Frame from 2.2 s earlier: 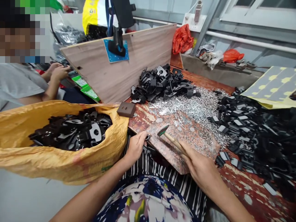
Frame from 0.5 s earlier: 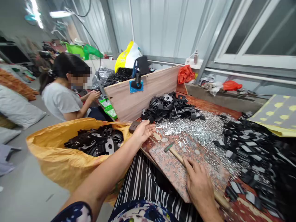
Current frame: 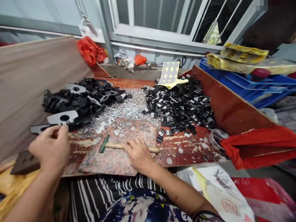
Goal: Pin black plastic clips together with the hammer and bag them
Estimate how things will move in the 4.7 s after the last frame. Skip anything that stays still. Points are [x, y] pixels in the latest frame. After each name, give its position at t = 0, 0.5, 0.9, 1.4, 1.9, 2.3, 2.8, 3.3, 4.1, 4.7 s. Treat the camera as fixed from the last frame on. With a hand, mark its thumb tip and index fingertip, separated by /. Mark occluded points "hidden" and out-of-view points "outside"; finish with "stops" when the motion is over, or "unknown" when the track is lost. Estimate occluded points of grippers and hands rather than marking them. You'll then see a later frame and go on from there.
black plastic clip plate with hole: [63, 118] [102, 156] [96, 158] [132, 152] [125, 153] [117, 155] [117, 150] [106, 159] [96, 165] [101, 169]
small black plastic clip piece: hidden [188, 133] [191, 133] [133, 163] [125, 163] [114, 165] [119, 160] [102, 168] [94, 172] [97, 180]
left hand: [66, 128]/[67, 129] [95, 168]/[94, 169] [96, 168]/[91, 169] [133, 162]/[134, 166] [125, 164]/[127, 168] [115, 166]/[118, 167] [123, 167]/[119, 170] [105, 166]/[99, 176] [90, 159]/[95, 164] [85, 174]/[95, 175]
right hand: [130, 150]/[122, 144] [189, 131]/[188, 133] [191, 134]/[191, 130] [138, 154]/[129, 154] [129, 164]/[120, 158] [143, 121]/[143, 124] [128, 160]/[130, 155] [125, 133]/[121, 136] [99, 161]/[100, 165] [109, 169]/[104, 177]

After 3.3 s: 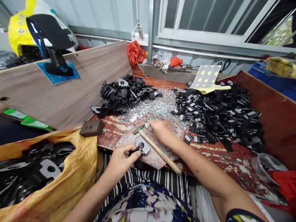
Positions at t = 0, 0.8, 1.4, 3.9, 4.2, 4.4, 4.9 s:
small wooden-handled hammer: [155, 148] [155, 148] [155, 148] [153, 137] [154, 136] [155, 134] [157, 132]
black plastic clip plate with hole: [142, 146] [136, 147] [138, 151] hidden hidden hidden hidden
black plastic clip plate with hole: [97, 110] [97, 110] [97, 110] [97, 110] [97, 109] [100, 111] [115, 120]
small black plastic clip piece: [138, 152] [135, 152] [135, 160] hidden hidden hidden hidden
left hand: [141, 151]/[135, 158] [133, 141]/[135, 146] [128, 151]/[133, 155] [92, 153]/[98, 150] [103, 111]/[102, 109] [101, 108]/[99, 111] unknown
right hand: [155, 128]/[151, 129] [139, 144]/[140, 148] [144, 155]/[140, 160] [162, 140]/[154, 135] [162, 140]/[153, 134] [161, 141]/[153, 134] [158, 142]/[153, 135]

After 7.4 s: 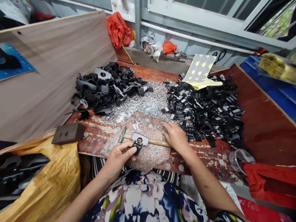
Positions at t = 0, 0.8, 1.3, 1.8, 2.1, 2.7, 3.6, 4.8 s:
small wooden-handled hammer: [149, 141] [149, 141] [149, 141] [149, 141] [149, 141] [149, 141] [149, 141] [143, 145]
black plastic clip plate with hole: [140, 141] [137, 143] [138, 142] [129, 141] [128, 141] [127, 142] [114, 144] [93, 158]
small black plastic clip piece: [137, 148] [133, 150] [140, 152] [126, 146] [125, 147] [125, 148] [122, 151] hidden
left hand: [138, 148]/[136, 151] [134, 149]/[131, 155] [141, 158]/[138, 162] [131, 146]/[125, 153] [127, 145]/[124, 151] [126, 144]/[125, 149] [124, 141]/[126, 145] [101, 151]/[108, 155]
right hand: [165, 130]/[161, 127] [160, 124]/[160, 126] [141, 160]/[147, 155] [152, 123]/[150, 127] [151, 124]/[148, 127] [158, 124]/[154, 121] [129, 153]/[124, 152] [153, 150]/[147, 143]

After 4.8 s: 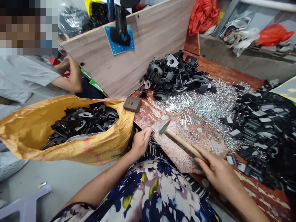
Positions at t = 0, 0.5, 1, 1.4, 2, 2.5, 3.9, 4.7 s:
small wooden-handled hammer: [186, 146] [181, 142] [179, 136] [188, 144] stops
black plastic clip plate with hole: hidden hidden hidden hidden hidden [192, 93] [189, 150] [192, 152]
left hand: [151, 129]/[153, 136] [149, 128]/[151, 137] [83, 124]/[89, 118] [155, 140]/[153, 149] [164, 142]/[160, 150] [162, 140]/[158, 148] [186, 146]/[181, 143] [189, 156]/[183, 155]
right hand: [199, 158]/[195, 147] [193, 157]/[190, 142] [185, 136]/[182, 134] [164, 94]/[165, 95] [149, 94]/[150, 88] [201, 95]/[199, 83] [247, 179]/[252, 177] [243, 178]/[246, 169]

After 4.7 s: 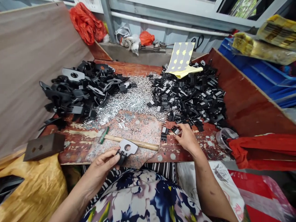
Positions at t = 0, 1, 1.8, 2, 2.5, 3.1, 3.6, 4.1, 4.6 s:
black plastic clip plate with hole: [128, 148] [138, 136] [133, 137] [131, 140] [124, 136] [127, 137] [106, 143] [95, 145] [99, 140]
small black plastic clip piece: [176, 131] [137, 147] [132, 146] [130, 149] [124, 144] [123, 146] [101, 152] [87, 156] [94, 155]
left hand: [123, 154]/[123, 156] [137, 147]/[138, 151] [130, 147]/[133, 148] [129, 147]/[133, 148] [125, 147]/[126, 148] [129, 145]/[123, 154] [104, 151]/[101, 160] [81, 150]/[91, 153] [94, 145]/[101, 149]
right hand: [176, 133]/[175, 127] [143, 143]/[132, 141] [140, 142]/[131, 140] [137, 146]/[128, 143] [149, 123]/[148, 124] [132, 150]/[125, 148] [119, 125]/[116, 128] [113, 127]/[103, 129] [101, 152]/[88, 151]

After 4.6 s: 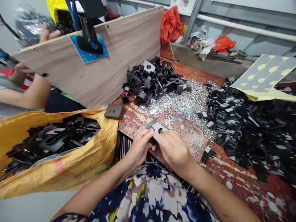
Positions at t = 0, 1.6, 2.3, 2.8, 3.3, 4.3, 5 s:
small wooden-handled hammer: [154, 125] [160, 150] [165, 142] [168, 153] stops
black plastic clip plate with hole: [160, 129] [137, 141] [130, 139] hidden hidden hidden hidden
black plastic clip plate with hole: hidden hidden hidden hidden [149, 113] [179, 131] [170, 136]
left hand: [154, 132]/[154, 137] [134, 136]/[139, 142] [121, 138]/[127, 136] [87, 145]/[92, 140] [146, 125]/[146, 119] [129, 125]/[129, 116] [168, 148]/[165, 145]
right hand: [160, 141]/[151, 135] [177, 163]/[171, 149] [175, 154]/[172, 145] [149, 107]/[146, 102] [151, 120]/[147, 109] [178, 145]/[176, 138] [186, 157]/[182, 144]

